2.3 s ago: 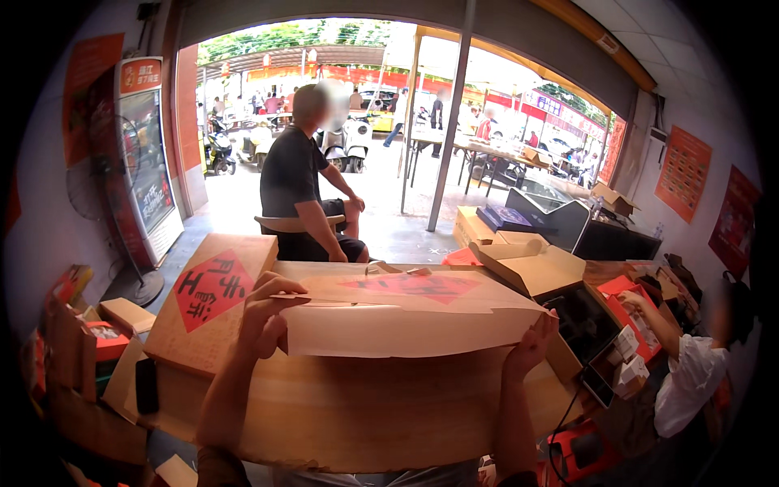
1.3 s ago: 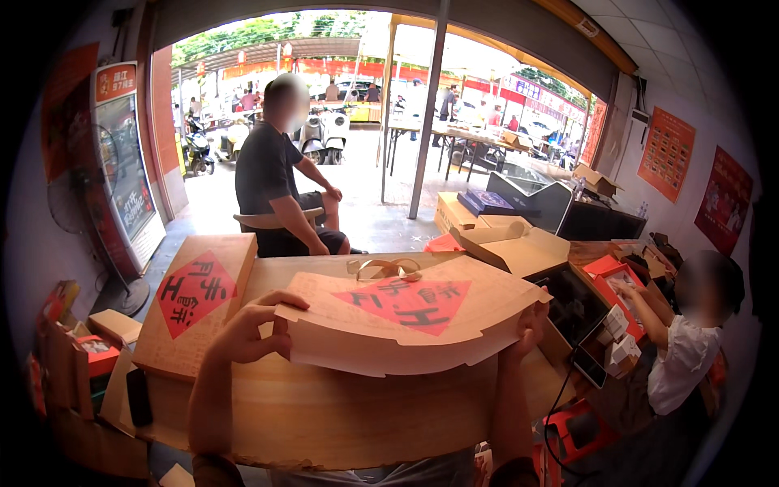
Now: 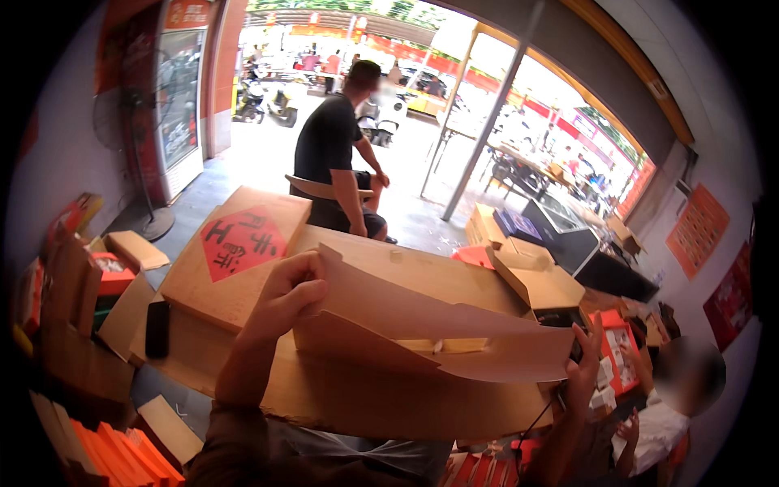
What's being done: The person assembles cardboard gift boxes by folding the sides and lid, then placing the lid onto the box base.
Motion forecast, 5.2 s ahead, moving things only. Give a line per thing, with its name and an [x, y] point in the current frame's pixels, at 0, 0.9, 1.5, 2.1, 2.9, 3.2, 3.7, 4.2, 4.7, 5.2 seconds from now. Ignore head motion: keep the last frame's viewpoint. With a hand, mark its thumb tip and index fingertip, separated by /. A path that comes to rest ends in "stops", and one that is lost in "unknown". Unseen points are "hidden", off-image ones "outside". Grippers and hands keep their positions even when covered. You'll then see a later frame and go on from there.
cardboard gift box with red diamond label: [432, 326] [406, 310] [420, 322] [424, 322] [435, 321] [439, 325] [452, 323] [455, 313] [437, 314] [446, 314]
left hand: [324, 283]/[311, 289] [312, 292]/[326, 284] [331, 322]/[341, 300] [329, 320]/[338, 308] [331, 327]/[349, 295] [331, 325]/[346, 299] [337, 320]/[329, 304] [324, 310]/[323, 284] [290, 262]/[280, 255] [267, 240]/[263, 236]
right hand: [569, 361]/[573, 329] [381, 337]/[367, 318] [395, 358]/[393, 358] [395, 359]/[397, 359] [385, 351]/[395, 353] [384, 355]/[393, 355] [384, 349]/[395, 345] [380, 333]/[385, 327] [494, 377]/[514, 374] [544, 348]/[553, 325]

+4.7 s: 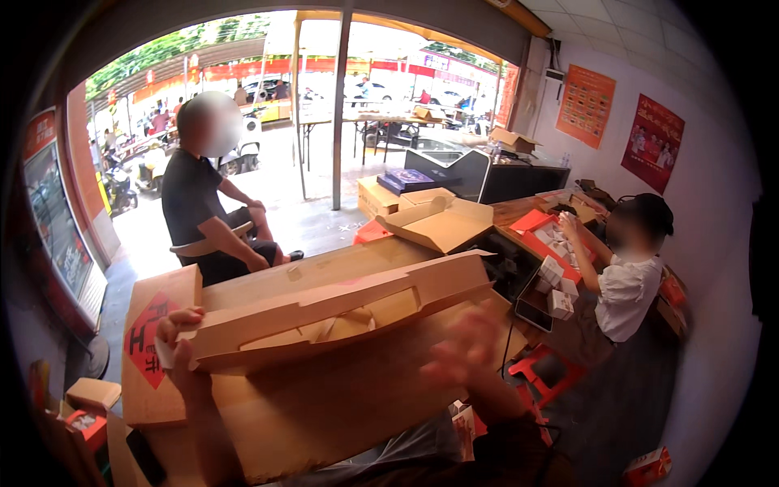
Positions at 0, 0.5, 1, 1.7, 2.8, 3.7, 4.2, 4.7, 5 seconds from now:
cardboard gift box with red diamond label: [341, 317] [345, 315] [360, 320] [345, 320] [345, 330] [308, 339] [315, 334] [324, 350] [323, 340]
left hand: [186, 342]/[179, 339] [162, 332]/[160, 329] [160, 328]/[160, 325] [180, 354]/[176, 336] [175, 363]/[179, 364] [182, 359]/[183, 358] [200, 358]/[194, 353] [190, 368]/[186, 358] [193, 359]/[192, 344]
right hand: [424, 351]/[440, 340] [468, 292]/[466, 265] [491, 290]/[487, 285] [475, 280]/[466, 268] [473, 299]/[460, 278] [480, 318]/[485, 297] [479, 310]/[482, 291] [491, 296]/[495, 282] [481, 289]/[478, 284]

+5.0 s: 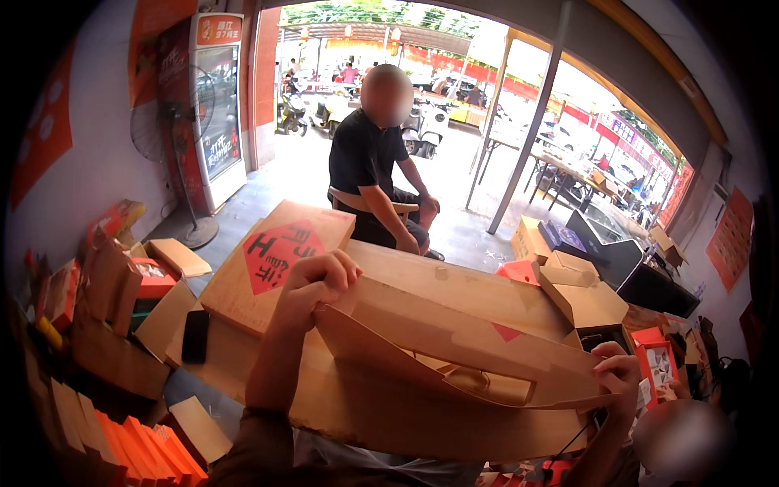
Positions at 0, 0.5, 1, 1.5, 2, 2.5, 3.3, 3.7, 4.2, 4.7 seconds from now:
cardboard gift box with red diamond label: [460, 351] [457, 361] [466, 376] [463, 352] [461, 349] stops
left hand: [328, 299]/[336, 287] [332, 302]/[333, 302] [328, 328]/[331, 317] [331, 359]/[337, 343] [336, 371]/[350, 342] [337, 371]/[344, 339] [340, 372]/[346, 340] [337, 372]/[342, 339] [337, 371]/[339, 337] [343, 383]/[346, 359]
right hand: [596, 377]/[597, 372] [595, 401]/[593, 390] [589, 410]/[590, 401] [542, 410]/[544, 398] [517, 420]/[540, 391] [518, 413]/[538, 391] [525, 408]/[538, 391] [522, 408]/[538, 391] [518, 411]/[540, 388] [512, 434]/[525, 417]

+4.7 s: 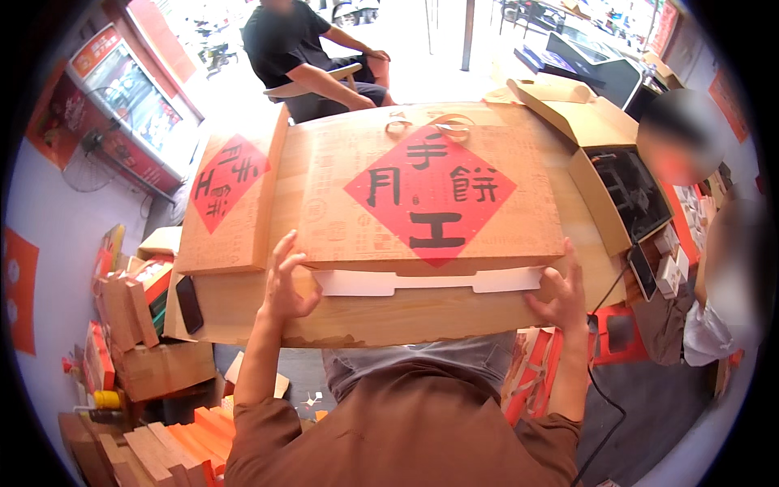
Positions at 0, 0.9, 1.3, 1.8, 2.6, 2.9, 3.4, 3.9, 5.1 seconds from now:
cardboard gift box with red diamond label: [431, 197] [428, 194] [432, 186] [432, 180] stops
left hand: [320, 281]/[307, 255] [338, 266]/[326, 253] [370, 246]/[350, 215] [381, 234]/[359, 205] [373, 228]/[360, 204] [373, 228]/[360, 202] [338, 227]/[320, 191] [334, 228]/[324, 194] [339, 232]/[319, 188]
right hand: [535, 290]/[545, 268] [531, 258]/[544, 238] [504, 255]/[531, 226] [502, 241]/[528, 214] [508, 234]/[526, 212] [503, 235]/[526, 211] [497, 242]/[530, 209] [507, 239]/[533, 210] [563, 232]/[578, 210]

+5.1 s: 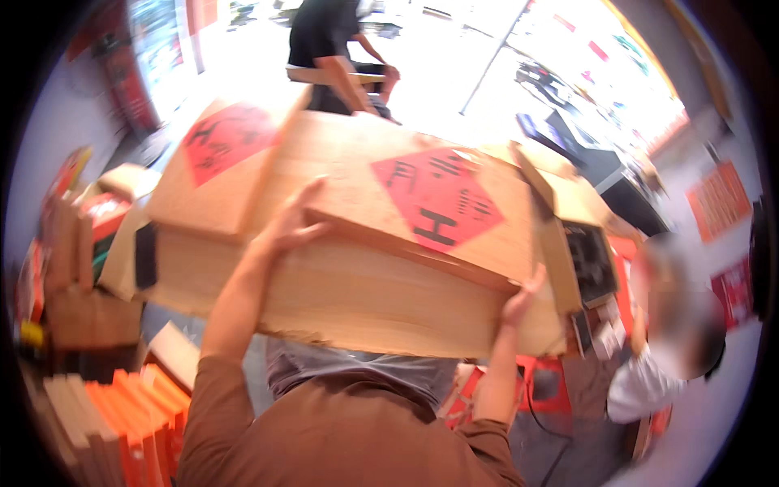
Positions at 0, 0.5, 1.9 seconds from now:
cardboard gift box with red diamond label: [428, 201] [431, 196] [434, 186]
left hand: [328, 227]/[322, 178] [318, 219]/[314, 174] [306, 206]/[302, 161]
right hand: [524, 281]/[540, 266] [491, 274]/[521, 257] [518, 281]/[521, 258]

